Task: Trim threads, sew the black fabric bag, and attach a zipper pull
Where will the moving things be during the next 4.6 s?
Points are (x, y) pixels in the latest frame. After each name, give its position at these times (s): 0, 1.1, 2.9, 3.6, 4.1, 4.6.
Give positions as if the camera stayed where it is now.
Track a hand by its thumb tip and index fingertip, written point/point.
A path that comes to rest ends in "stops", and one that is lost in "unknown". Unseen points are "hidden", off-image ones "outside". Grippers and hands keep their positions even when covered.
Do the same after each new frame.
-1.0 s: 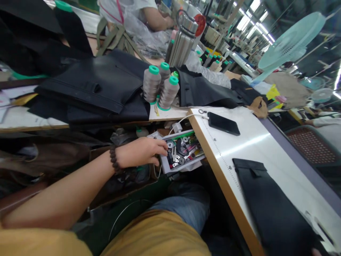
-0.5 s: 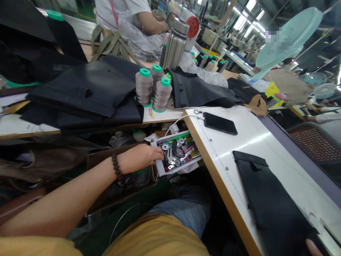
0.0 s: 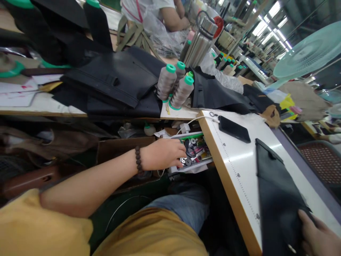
black fabric bag piece: (281, 199) (275, 194) stops
small white drawer of sewing parts: (189, 153) (182, 155) (181, 155) (185, 153) (188, 151) (189, 151)
left hand: (182, 167)/(184, 159) (177, 163)/(178, 155) (176, 161)/(176, 154) (184, 158)/(182, 152) (190, 156)/(187, 150) (191, 156)/(189, 152)
right hand: (297, 208)/(307, 218) (194, 150)/(199, 141) (197, 141)/(195, 144) (200, 149)/(193, 143) (206, 153)/(196, 143) (206, 155)/(197, 148)

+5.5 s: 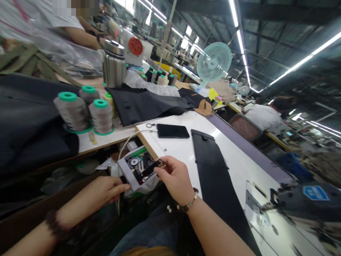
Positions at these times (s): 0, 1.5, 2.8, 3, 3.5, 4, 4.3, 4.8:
black fabric bag piece: (216, 181) (244, 223) outside outside (232, 250) (224, 251) outside (222, 244)
black lighter with metal tip: (152, 168) (219, 214) (197, 217) (199, 212) (191, 219) (178, 229) (179, 230) (179, 236)
left hand: (134, 186)/(123, 197) (219, 221)/(224, 213) (206, 225)/(206, 214) (208, 217)/(206, 216) (197, 224)/(197, 228) (191, 234)/(181, 241) (183, 234)/(187, 234) (186, 246)/(185, 242)
right hand: (156, 167)/(155, 164) (251, 203)/(246, 200) (245, 217)/(239, 222) (233, 211)/(233, 220) (212, 216)/(214, 225) (201, 220)/(207, 230) (200, 233)/(204, 233) (205, 231)/(199, 235)

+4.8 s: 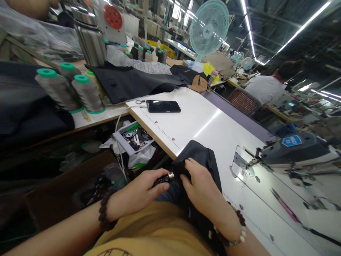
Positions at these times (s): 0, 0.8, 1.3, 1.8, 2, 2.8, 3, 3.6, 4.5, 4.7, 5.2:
black fabric bag piece: (198, 181) (192, 179) (191, 172) (192, 172) (195, 175) (190, 175) stops
black lighter with metal tip: (164, 179) (161, 177) (158, 176) (157, 176) (158, 176) stops
left hand: (169, 184)/(171, 184) (170, 179)/(161, 183) (164, 178)/(159, 184) (167, 178)/(159, 182) (166, 176)/(158, 181) (165, 179)/(158, 180) (165, 180)/(158, 180) (163, 179)/(157, 179) stops
right hand: (186, 175)/(180, 177) (179, 180)/(172, 168) (177, 182)/(171, 168) (178, 182)/(173, 167) (178, 182)/(172, 169) (180, 184)/(172, 168) (180, 185)/(171, 170) (179, 186)/(169, 170) stops

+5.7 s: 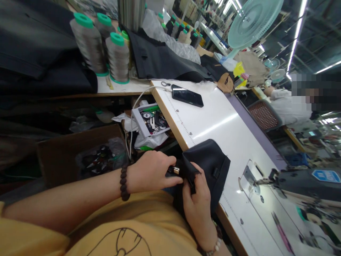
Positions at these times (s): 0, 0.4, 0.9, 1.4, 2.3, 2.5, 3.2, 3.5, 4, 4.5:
black fabric bag piece: (202, 175) (199, 177) (203, 179) (207, 181) (205, 182) (205, 181) (211, 178) (214, 176) stops
black lighter with metal tip: (172, 170) (170, 164) (168, 162) (170, 163) (188, 157) (192, 154) (193, 151) (195, 153) (195, 158) (194, 158)
left hand: (179, 176)/(169, 170) (181, 173)/(171, 172) (179, 169)/(169, 171) (181, 169)/(171, 171) (195, 163)/(200, 151) (201, 160)/(203, 148) (203, 158)/(203, 147) (203, 161)/(206, 151) (202, 164)/(206, 154) (204, 166)/(206, 153)
right hand: (190, 180)/(187, 164) (189, 180)/(191, 165) (197, 178)/(200, 169) (202, 178)/(203, 166) (217, 166)/(210, 165) (214, 161)/(211, 160) (226, 165)/(221, 160) (226, 161)/(216, 158) (229, 160)/(217, 163) (229, 160)/(216, 165)

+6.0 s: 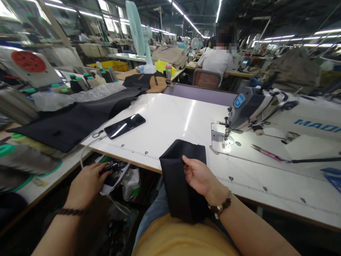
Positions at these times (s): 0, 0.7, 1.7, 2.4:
black fabric bag piece: (180, 178) outside (191, 200) (159, 190)

